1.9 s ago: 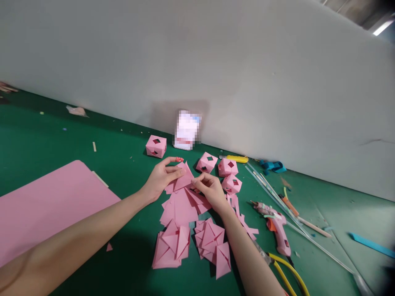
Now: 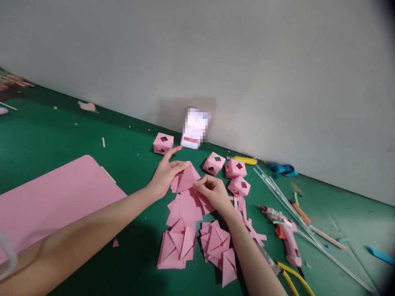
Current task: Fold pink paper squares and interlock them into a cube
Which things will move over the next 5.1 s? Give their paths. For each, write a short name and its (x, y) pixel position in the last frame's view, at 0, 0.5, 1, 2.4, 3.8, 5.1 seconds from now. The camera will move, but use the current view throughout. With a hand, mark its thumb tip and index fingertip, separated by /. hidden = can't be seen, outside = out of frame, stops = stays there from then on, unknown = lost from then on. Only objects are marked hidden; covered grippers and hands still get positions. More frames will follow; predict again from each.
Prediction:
pink folded paper square: (189, 177) (189, 177) (192, 172) (191, 171) (197, 175) (196, 173)
left hand: (189, 163)/(181, 148) (189, 161)/(181, 149) (194, 168)/(188, 156) (193, 167)/(187, 158) (197, 177)/(192, 161) (193, 169)/(190, 164)
right hand: (195, 182)/(198, 189) (193, 183)/(197, 190) (201, 176)/(201, 181) unknown

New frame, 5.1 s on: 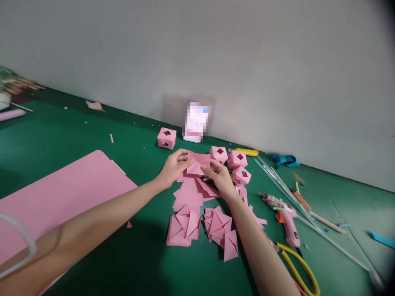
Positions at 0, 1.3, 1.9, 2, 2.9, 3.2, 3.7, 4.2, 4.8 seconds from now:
left hand: (195, 160)/(192, 155) (199, 165)/(195, 152) (197, 164)/(192, 151) (197, 164)/(192, 151) (193, 158)/(185, 145) (191, 155)/(188, 146) (193, 159)/(190, 147) (195, 156)/(192, 148) (199, 167)/(193, 150)
right hand: (202, 166)/(199, 161) (208, 160)/(204, 159) (200, 168)/(197, 166) (202, 166)/(198, 165) (201, 175)/(196, 160) (200, 175)/(194, 165) (200, 175)/(195, 165) (200, 167)/(200, 165) (203, 167)/(200, 165)

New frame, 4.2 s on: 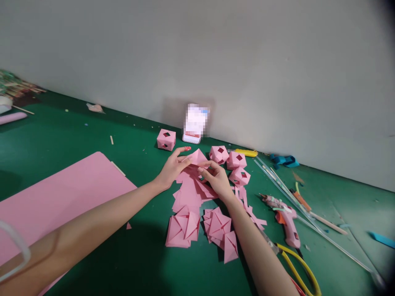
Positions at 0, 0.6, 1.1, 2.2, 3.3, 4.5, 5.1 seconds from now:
pink folded paper square: (197, 160) (195, 161) (196, 161) (197, 162) (191, 169) (192, 168) (193, 172)
left hand: (194, 158)/(191, 150) (198, 168)/(193, 151) (198, 166)/(192, 151) (188, 152)/(191, 154) (196, 159)/(194, 156) (196, 164)/(192, 153) (198, 170)/(195, 156)
right hand: (200, 168)/(199, 166) (202, 168)/(199, 166) (208, 162)/(205, 162) (205, 165)/(204, 165) (196, 170)/(194, 178) (199, 170)/(198, 172) (203, 170)/(200, 163)

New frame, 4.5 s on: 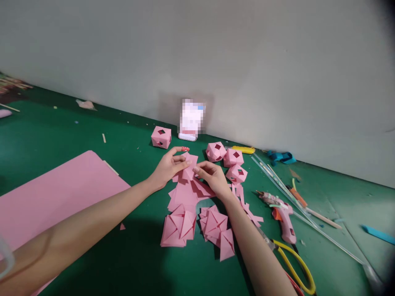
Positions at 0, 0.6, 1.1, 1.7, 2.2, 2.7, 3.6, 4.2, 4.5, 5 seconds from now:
right hand: (195, 168)/(194, 170) (199, 168)/(196, 161) (197, 170)/(196, 165) (196, 170)/(196, 166) (197, 166)/(195, 170) (197, 166)/(196, 170) (201, 163)/(197, 169) (199, 165)/(199, 168) (203, 163)/(203, 167) (204, 163)/(206, 169)

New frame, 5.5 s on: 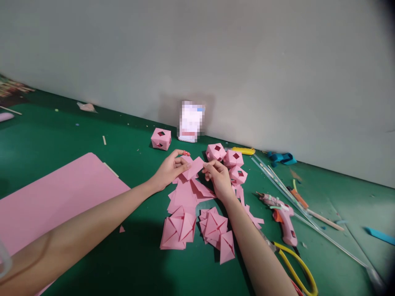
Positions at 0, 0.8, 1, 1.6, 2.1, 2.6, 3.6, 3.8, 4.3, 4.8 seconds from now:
left hand: (193, 165)/(188, 157) (196, 172)/(194, 160) (197, 173)/(195, 158) (196, 171)/(191, 153) (195, 170)/(191, 154) (193, 169)/(188, 152) (193, 165)/(187, 156) stops
right hand: (204, 164)/(206, 169) (197, 167)/(195, 167) (195, 168)/(194, 171) (197, 165)/(196, 171) (196, 167)/(198, 171) (198, 165)/(199, 169) (207, 159)/(203, 166) (207, 159)/(202, 165) (207, 160)/(208, 170) (208, 159)/(208, 170)

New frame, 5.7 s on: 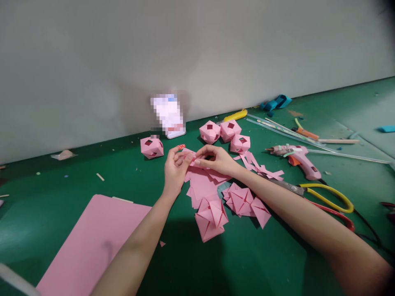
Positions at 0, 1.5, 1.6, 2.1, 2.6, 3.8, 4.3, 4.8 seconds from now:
left hand: (192, 154)/(184, 148) (192, 156)/(183, 148) (193, 156)/(184, 148) (201, 163)/(190, 147) (200, 161)/(183, 143) (202, 165)/(191, 147) stops
right hand: (196, 161)/(196, 158) (201, 167)/(197, 158) (200, 166)/(197, 160) (198, 160)/(201, 157) (199, 159)/(197, 149) (198, 160)/(200, 158) stops

